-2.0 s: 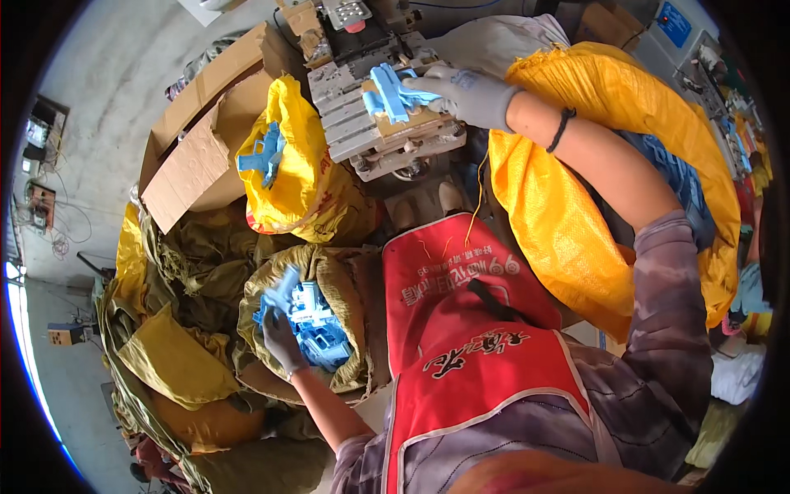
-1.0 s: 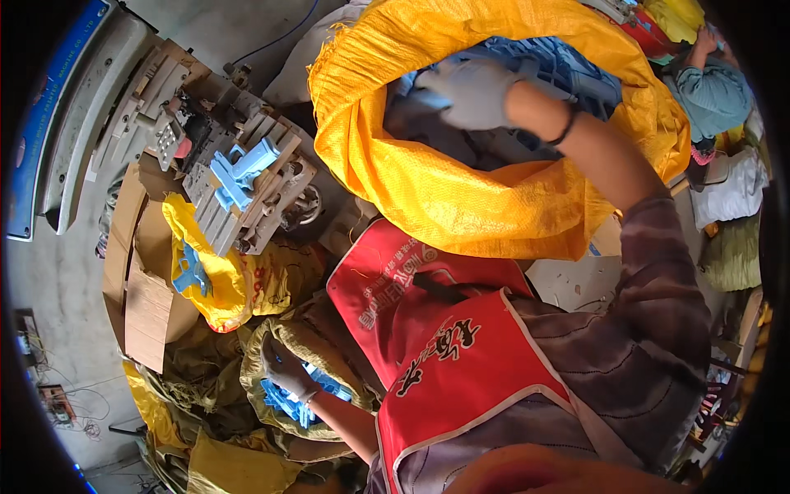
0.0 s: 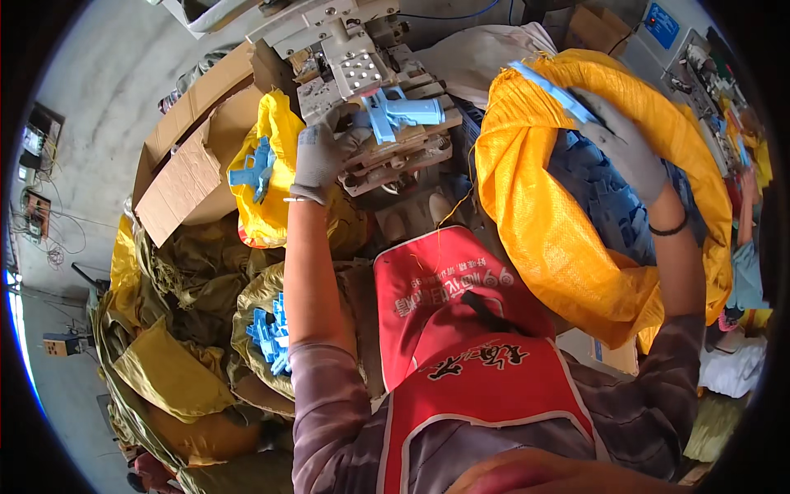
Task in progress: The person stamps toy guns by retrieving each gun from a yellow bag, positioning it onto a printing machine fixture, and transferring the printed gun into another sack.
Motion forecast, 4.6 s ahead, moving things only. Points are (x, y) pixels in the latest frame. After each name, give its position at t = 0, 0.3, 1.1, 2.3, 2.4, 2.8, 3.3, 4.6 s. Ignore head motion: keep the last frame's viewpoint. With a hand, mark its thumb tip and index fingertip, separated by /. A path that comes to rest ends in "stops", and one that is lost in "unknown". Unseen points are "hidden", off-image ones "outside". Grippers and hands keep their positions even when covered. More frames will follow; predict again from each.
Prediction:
light blue toy gun: (394, 115) (322, 158) hidden hidden hidden hidden hidden hidden
light blue toy gun: (554, 93) (411, 101) (392, 115) (392, 115) (392, 115) (392, 115) (392, 110) (304, 323)
light blue toy gun: hidden hidden hidden (578, 208) (578, 208) (580, 198) (611, 125) (389, 116)
left hand: (365, 132)/(355, 111) (308, 194)/(290, 176) (274, 306)/(270, 301) (312, 270)/(307, 262) (311, 267)/(306, 258) (323, 214)/(321, 202) (362, 129)/(357, 107) (277, 307)/(274, 301)
right hand: (582, 122)/(572, 91) (446, 110)/(426, 83) (600, 171)/(594, 158) (600, 230)/(589, 189) (598, 238)/(584, 198) (596, 237)/(593, 197) (642, 157)/(633, 120) (582, 179)/(572, 155)

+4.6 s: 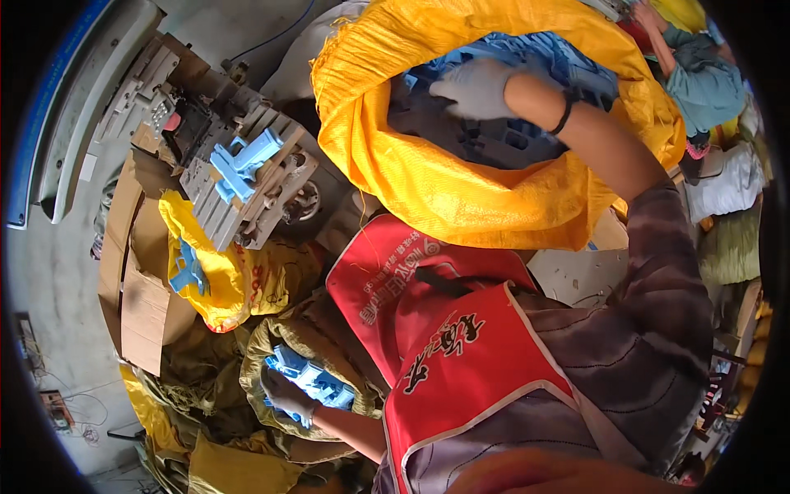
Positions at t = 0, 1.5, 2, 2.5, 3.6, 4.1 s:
light blue toy gun: (243, 164) (243, 164) (205, 263) (258, 365) hidden hidden
light blue toy gun: hidden (449, 46) (240, 152) (248, 159) stops
left hand: (267, 368)/(263, 364) (234, 191)/(222, 177) (223, 290)/(211, 289) (264, 390)/(256, 389) (261, 355)/(258, 348) (238, 284)/(233, 275)
right hand: (461, 105)/(440, 88) (489, 68)/(450, 29) (272, 143)/(245, 135) (323, 98)/(290, 87) (489, 81)/(471, 66) (519, 101)/(484, 77)

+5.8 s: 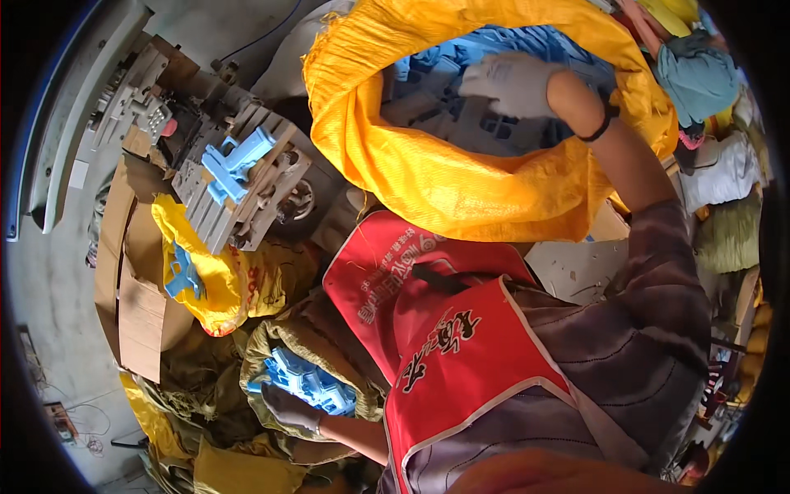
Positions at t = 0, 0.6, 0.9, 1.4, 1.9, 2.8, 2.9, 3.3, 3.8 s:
light blue toy gun: (235, 164) (235, 164) (235, 164) (235, 164) (190, 231) hidden hidden hidden hidden
light blue toy gun: hidden hidden hidden (413, 42) (244, 126) (236, 163) stops
left hand: (268, 386)/(263, 383) (269, 352)/(265, 347) (265, 337)/(258, 330) (219, 218)/(203, 206) (206, 259)/(190, 254) (256, 369)/(249, 365) (257, 353)/(250, 347) (262, 348)/(257, 341) (235, 300)/(229, 292)
right hand: (486, 97)/(470, 86) (458, 106)/(452, 76) (479, 86)/(459, 71) (475, 56)/(446, 31) (291, 103)/(256, 94) (530, 110)/(514, 91) (538, 118)/(507, 99) (499, 83)/(465, 71) (523, 72)/(496, 42)

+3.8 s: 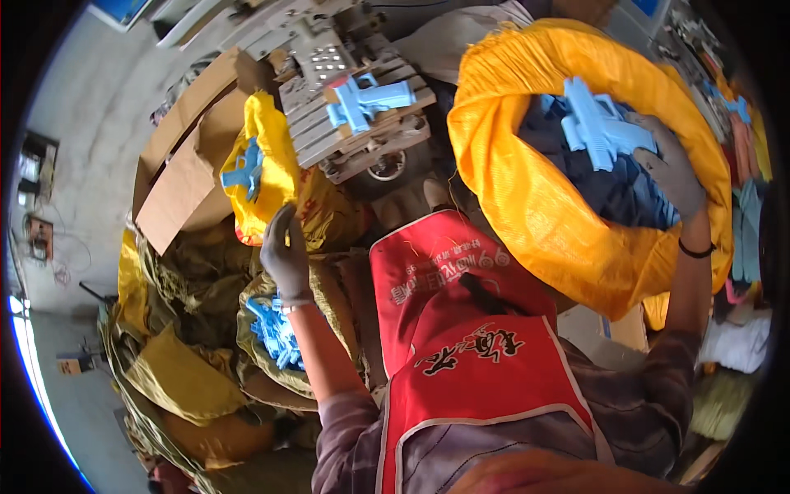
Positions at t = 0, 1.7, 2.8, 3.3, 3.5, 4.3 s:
light blue toy gun: (600, 126) (360, 103) (360, 103) (360, 103) (360, 103) (281, 249)
light blue toy gun: hidden hidden (596, 159) (563, 83) (526, 77) (361, 100)
left hand: (291, 219)/(289, 209) (253, 339)/(243, 335) (284, 274)/(279, 266) (316, 149)/(306, 131) (336, 124)/(327, 103) (282, 280)/(273, 271)
right hand: (636, 154)/(626, 119) (553, 81)/(543, 65) (618, 174)/(605, 148) (607, 116)/(595, 84) (578, 105)/(559, 76) (403, 94)/(383, 76)

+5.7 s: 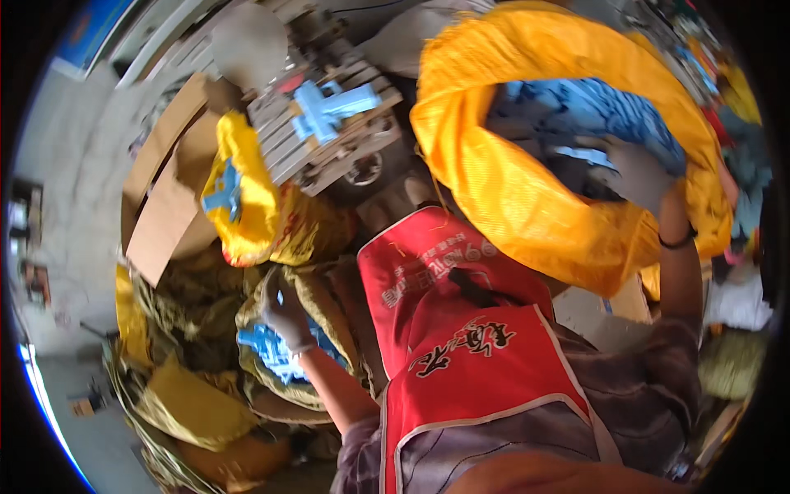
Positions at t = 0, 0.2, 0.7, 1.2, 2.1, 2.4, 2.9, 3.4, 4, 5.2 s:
light blue toy gun: (328, 110) (328, 110) (328, 110) (286, 138) hidden hidden hidden hidden hidden hidden
light blue toy gun: (584, 157) (574, 151) (580, 75) (351, 74) (330, 111) (330, 111) (330, 111) (330, 111) (290, 119) hidden
light blue toy gun: hidden hidden hidden hidden hidden hidden (554, 110) (519, 53) (386, 51) (329, 110)
left hand: (279, 280)/(276, 272) (276, 238)/(273, 227) (308, 137)/(294, 118) (286, 173)/(264, 164) (260, 321)/(251, 315) (276, 294)/(272, 286) (277, 282)/(272, 274) (294, 155)/(280, 139) (280, 158)/(258, 144) (306, 266)/(294, 254)
right hand: (598, 168)/(579, 140) (603, 166)/(590, 144) (618, 104)/(594, 96) (395, 84)/(371, 58) (532, 122)/(519, 111) (517, 137)/(503, 126) (590, 121)/(575, 101) (568, 87)/(536, 74) (421, 70)/(405, 48) (531, 146)/(527, 135)

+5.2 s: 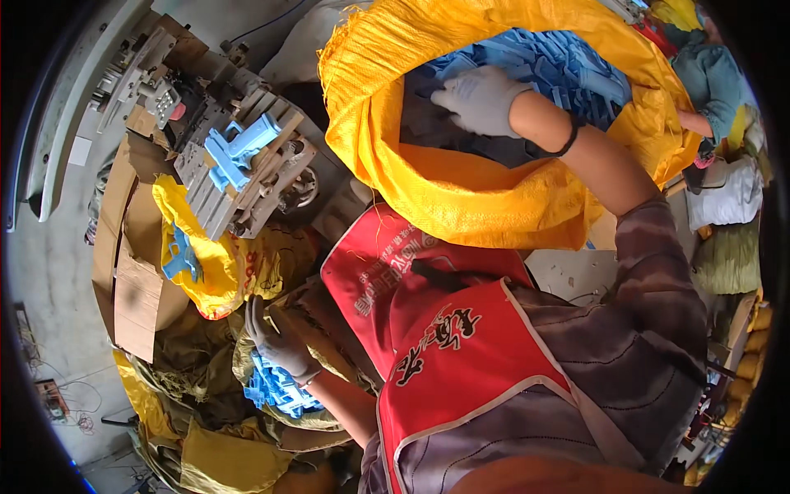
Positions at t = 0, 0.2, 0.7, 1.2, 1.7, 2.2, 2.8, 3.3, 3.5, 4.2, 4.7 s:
light blue toy gun: (238, 151) (238, 151) (238, 151) (238, 151) (238, 151) (238, 151) (240, 153) (197, 260) (209, 313) hidden hidden
light blue toy gun: hidden hidden hidden hidden hidden hidden (445, 104) (265, 139) (224, 142) (239, 154) (239, 154)
left hand: (270, 309)/(256, 301) (274, 320)/(263, 310) (275, 315)/(267, 306) (276, 313)/(268, 304) (272, 307)/(265, 298) (250, 248)/(243, 235) (226, 186)/(211, 168) (209, 292)/(195, 287) (230, 338)/(218, 334) (258, 399)/(245, 398) (259, 295)/(252, 283)
right hand: (450, 117)/(442, 107) (446, 104)/(431, 92) (471, 67)/(450, 52) (468, 111)/(465, 92) (486, 110)/(495, 82) (456, 114)/(447, 90) (480, 108)/(458, 81) (321, 98)/(281, 89) (276, 120)/(238, 115) (449, 59)/(436, 47) (455, 125)/(434, 114)

